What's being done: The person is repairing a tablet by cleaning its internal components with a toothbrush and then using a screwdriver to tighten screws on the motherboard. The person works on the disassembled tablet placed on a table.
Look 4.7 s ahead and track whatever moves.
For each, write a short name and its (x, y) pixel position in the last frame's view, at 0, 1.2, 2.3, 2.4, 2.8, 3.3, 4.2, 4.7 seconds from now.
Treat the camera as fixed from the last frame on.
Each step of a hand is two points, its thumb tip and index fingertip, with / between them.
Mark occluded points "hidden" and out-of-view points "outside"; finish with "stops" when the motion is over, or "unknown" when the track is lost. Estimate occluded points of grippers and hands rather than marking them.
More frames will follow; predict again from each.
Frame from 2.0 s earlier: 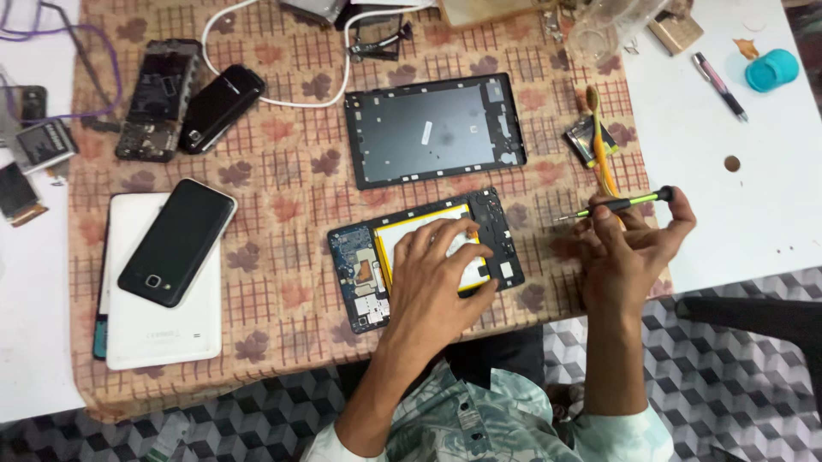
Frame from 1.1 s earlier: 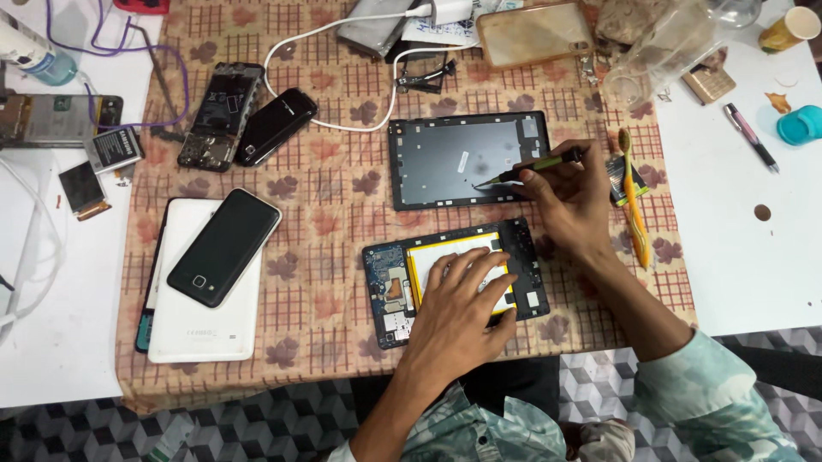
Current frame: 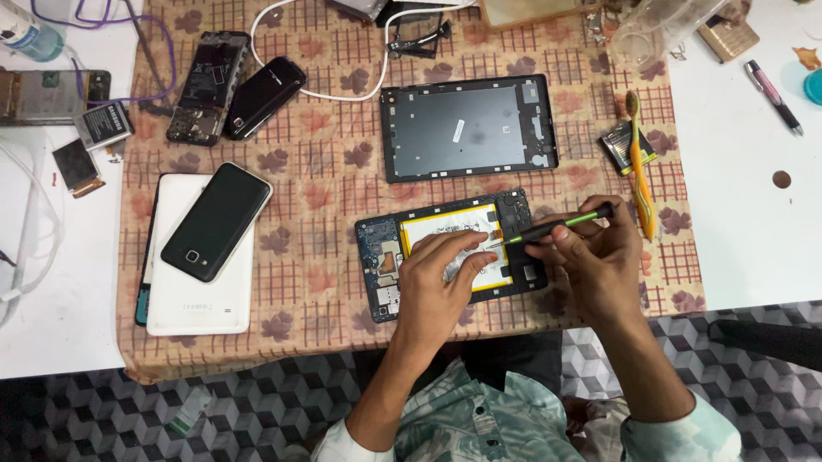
black and green screwdriver: (550, 228) (548, 259) (561, 253) (562, 255) (558, 257) (535, 261) (552, 247) (550, 256)
left hand: (491, 256)/(482, 235) (484, 258)/(484, 250) stops
right hand: (561, 229)/(579, 208) (534, 264)/(570, 237) (541, 258)/(603, 245) (539, 259)/(603, 248) (537, 258)/(598, 252) (513, 270)/(567, 264) (527, 261)/(596, 234) (525, 265)/(599, 250)

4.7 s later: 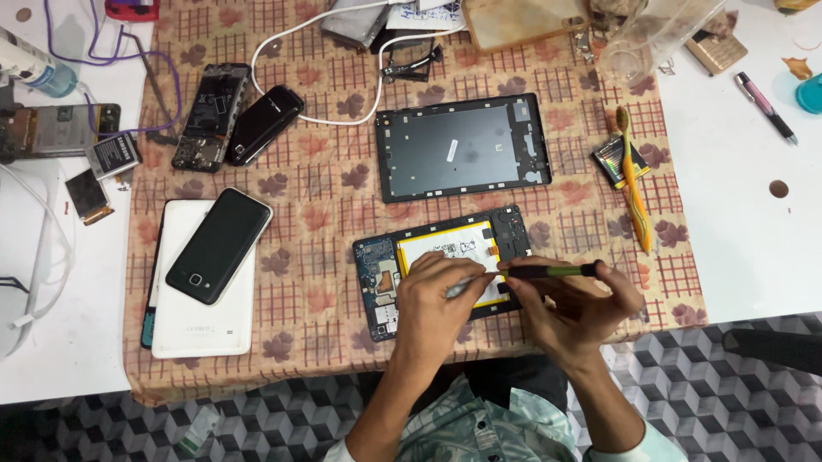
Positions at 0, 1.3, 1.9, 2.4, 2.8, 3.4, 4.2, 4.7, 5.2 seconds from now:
black and green screwdriver: (545, 271) (517, 268) (546, 254) (520, 257) (537, 255) (541, 254) (541, 258) (539, 264) (525, 278)
left hand: (488, 278)/(480, 268) (443, 266)/(436, 243) (463, 294)/(476, 248) (437, 296)/(460, 244) (478, 305)/(480, 261) (488, 306)/(481, 280) (476, 290)/(476, 279) stops
right hand: (522, 281)/(591, 264) (501, 284)/(551, 248) (521, 272)/(591, 230) (503, 278)/(556, 230) (513, 275)/(575, 229) (518, 274)/(583, 226) (515, 279)/(583, 234) (515, 281)/(583, 241) (499, 293)/(558, 266)

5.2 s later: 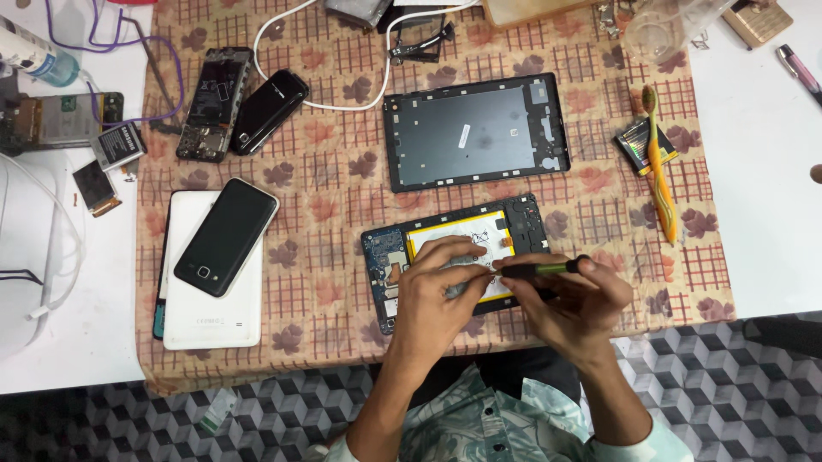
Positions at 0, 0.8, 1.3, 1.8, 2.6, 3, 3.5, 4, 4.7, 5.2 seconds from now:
black and green screwdriver: (539, 269) (594, 194) (571, 192) (552, 191) (543, 176) (540, 183) (544, 168) (553, 163) (547, 163) (540, 169)
left hand: (483, 277)/(486, 268) (515, 299)/(501, 242) (538, 343)/(515, 247) (560, 344)/(512, 236) (563, 326)/(514, 228) (561, 320)/(517, 226) (561, 316)/(518, 230) stops
right hand: (512, 284)/(574, 259) (568, 213)/(647, 181) (551, 209)/(614, 179) (546, 210)/(584, 182) (529, 198)/(580, 155) (528, 197)/(575, 162) (526, 194)/(578, 151) (541, 192)/(593, 142) (528, 190)/(583, 146) (530, 188)/(574, 144)

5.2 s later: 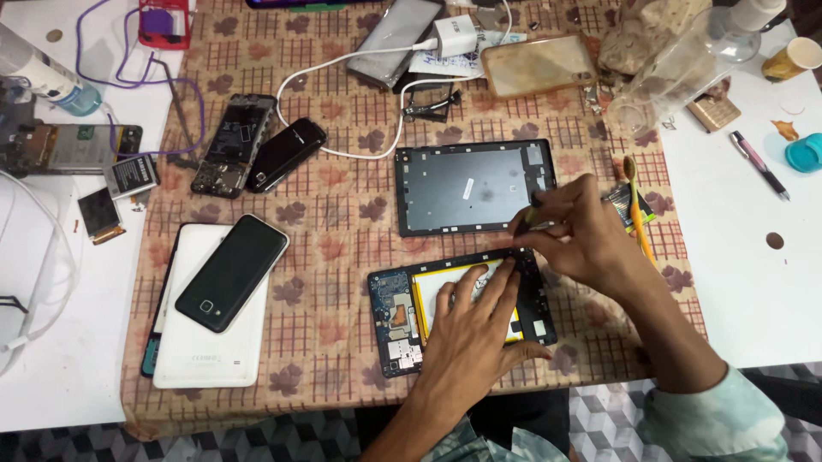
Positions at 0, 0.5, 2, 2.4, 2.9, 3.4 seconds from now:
black and green screwdriver: (527, 221) (531, 225) (525, 214) (512, 185) (514, 171) (505, 194)
opened tablet with exposed battery: (461, 311) (461, 311) (452, 299) (449, 277) (446, 275) (443, 282)
dark tablet back cover: (475, 187) (475, 187) (475, 187) (478, 171) stops
left hand: (550, 358)/(510, 276) (552, 356)/(512, 271) (476, 355)/(470, 248) (468, 331)/(466, 226) (475, 337)/(465, 229) (464, 333)/(458, 230)
right hand: (518, 238)/(556, 200) (520, 247)/(563, 205) (519, 234)/(558, 200) (510, 209)/(536, 160) (512, 194)/(541, 139) (489, 212)/(527, 166)

